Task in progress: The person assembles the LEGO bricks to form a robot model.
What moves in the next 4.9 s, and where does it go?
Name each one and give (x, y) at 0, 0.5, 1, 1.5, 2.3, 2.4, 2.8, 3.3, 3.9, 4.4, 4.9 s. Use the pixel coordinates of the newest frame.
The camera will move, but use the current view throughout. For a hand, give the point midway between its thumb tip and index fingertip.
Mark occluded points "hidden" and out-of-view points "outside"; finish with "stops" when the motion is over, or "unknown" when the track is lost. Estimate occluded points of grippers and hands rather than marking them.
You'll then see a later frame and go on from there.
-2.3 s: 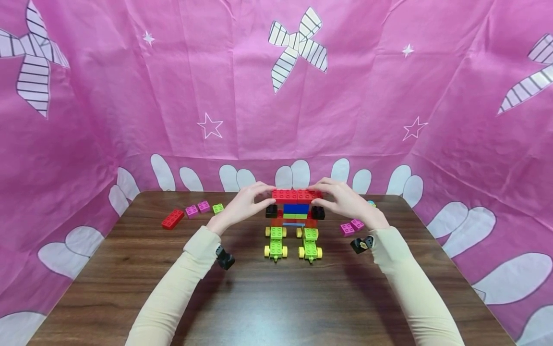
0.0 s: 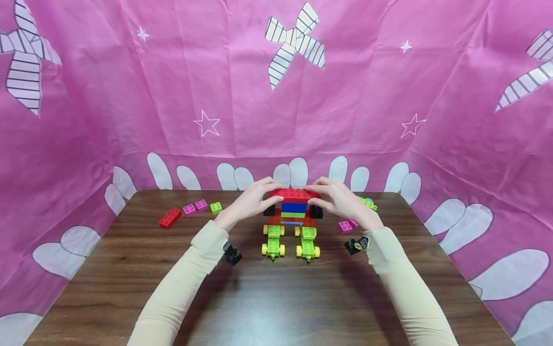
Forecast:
red rectangular brick: (170, 217) (170, 217) (170, 217) (170, 217) (170, 217) (171, 218) (169, 217) (169, 218) (165, 219) (169, 212) (190, 199)
left hand: (290, 195) (290, 196) (272, 190) (228, 188) (173, 211) (172, 214) (171, 220) (169, 223) (161, 221) (165, 213) (187, 202)

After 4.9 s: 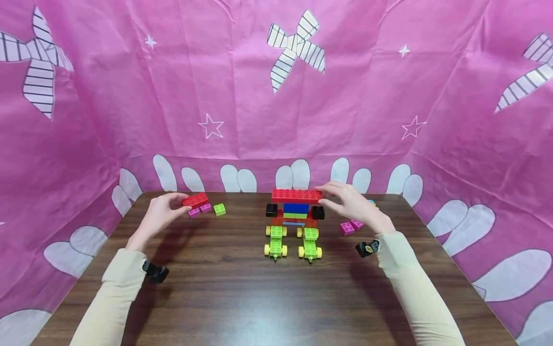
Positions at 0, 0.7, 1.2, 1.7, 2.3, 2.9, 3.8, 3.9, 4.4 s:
red rectangular brick: (195, 200) (231, 187) (258, 183) (279, 182) (293, 185) (297, 187) stops
left hand: (191, 203) (228, 190) (255, 185) (276, 183) (291, 186) (295, 187) stops
right hand: (323, 197) (323, 197) (323, 197) (324, 198) (323, 197) (324, 198) (318, 193) (315, 191) (312, 190)

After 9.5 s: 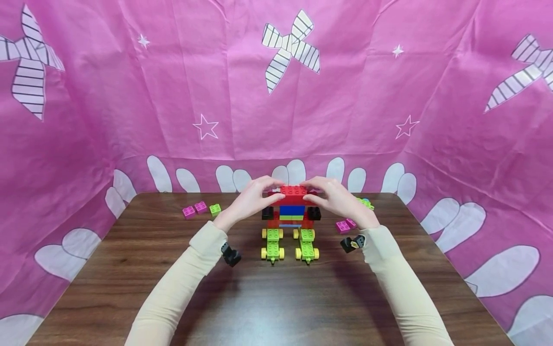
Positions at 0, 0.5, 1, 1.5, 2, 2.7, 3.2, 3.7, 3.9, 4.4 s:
pink square brick: (189, 211) (189, 211) (189, 211) (189, 211) (187, 210) (188, 215) (189, 216) (191, 218) (195, 214) (208, 204)
left hand: (290, 192) (266, 188) (225, 191) (198, 202) (191, 210) (191, 219) (191, 219) (191, 220) (195, 217) (210, 207)

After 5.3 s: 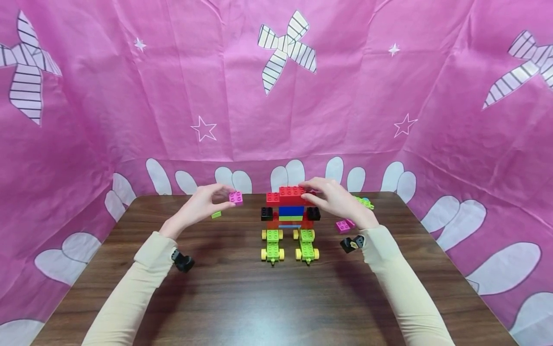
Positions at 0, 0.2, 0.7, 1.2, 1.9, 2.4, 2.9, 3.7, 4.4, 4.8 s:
pink square brick: (236, 198) (240, 195) (252, 192) (261, 191) (265, 192) stops
left hand: (238, 199) (243, 197) (256, 195) (266, 193) (270, 193) stops

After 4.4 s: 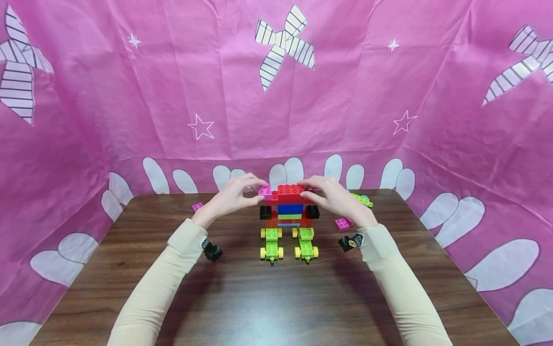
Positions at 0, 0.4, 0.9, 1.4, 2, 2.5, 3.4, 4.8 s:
pink square brick: (197, 206) (197, 206) (197, 206) (197, 206) (197, 206) (197, 206) (192, 215) (189, 221)
left hand: (271, 193) (271, 194) (267, 193) (242, 191) (210, 198) (199, 205) (195, 220) (194, 222)

